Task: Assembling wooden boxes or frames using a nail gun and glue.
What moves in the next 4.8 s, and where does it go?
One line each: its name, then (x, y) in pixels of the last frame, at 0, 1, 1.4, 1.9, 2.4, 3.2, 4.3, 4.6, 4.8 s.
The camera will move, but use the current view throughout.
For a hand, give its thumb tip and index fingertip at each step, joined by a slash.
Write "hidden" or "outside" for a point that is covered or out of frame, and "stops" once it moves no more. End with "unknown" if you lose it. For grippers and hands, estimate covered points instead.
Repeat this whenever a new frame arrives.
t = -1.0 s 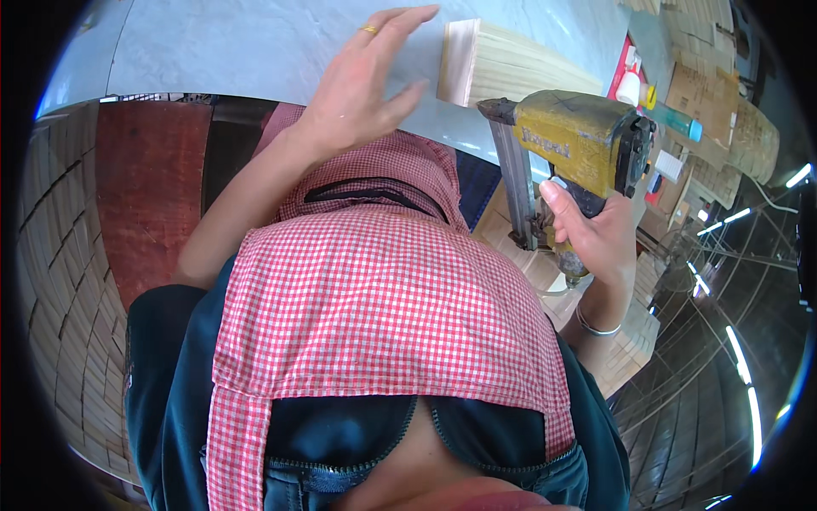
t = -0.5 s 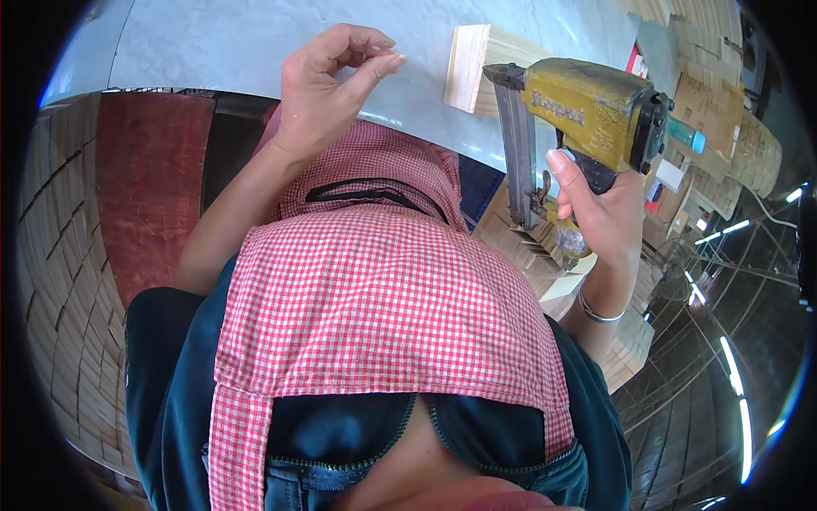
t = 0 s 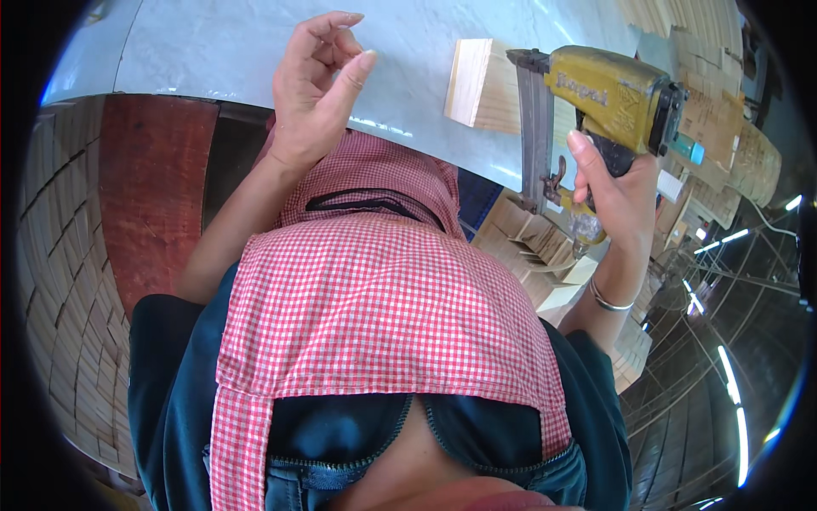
yellow pneumatic nail gun: (600, 109) (626, 138) (616, 123) (613, 121) (637, 153) (586, 155) hidden hidden hidden
rectangular wooden box: (508, 89) (535, 105) (522, 96) (519, 97) (536, 100) outside hidden hidden hidden
left hand: (376, 58)/(373, 26) (524, 123)/(537, 77) (518, 115)/(540, 83) (517, 119)/(535, 87) (507, 116)/(539, 78) (238, 66)/(231, 37) unknown
right hand: (573, 141)/(578, 141) (616, 158)/(615, 163) (611, 148)/(609, 155) (612, 145)/(610, 152) (623, 170)/(623, 171) (581, 169)/(595, 166) (474, 80)/(474, 72) stops

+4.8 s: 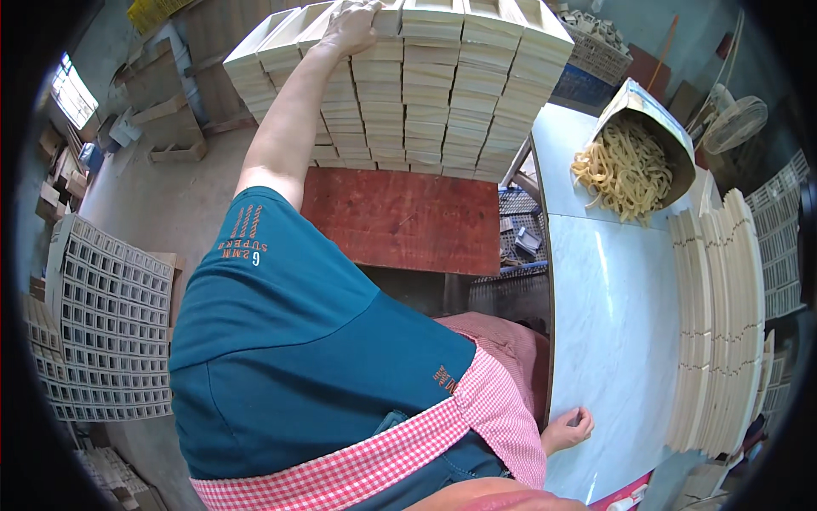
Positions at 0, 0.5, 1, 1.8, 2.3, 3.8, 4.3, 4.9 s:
long grooved wooden strip: hidden hidden (708, 356) (698, 335) (700, 344) (601, 421) (593, 376) (591, 371)
left hand: (367, 28)/(376, 8) (378, 27)/(376, 16) (432, 95)/(432, 91) (486, 228)/(484, 225) (645, 282)/(632, 277) (561, 374)/(556, 376) (565, 318)/(597, 315) (602, 258)/(619, 241)
right hand: (576, 413)/(580, 410) (567, 419)/(571, 416) (584, 420)/(592, 417) (684, 444)/(670, 451) (682, 459)/(667, 462) outside (540, 480)/(568, 468) (537, 486)/(564, 473)

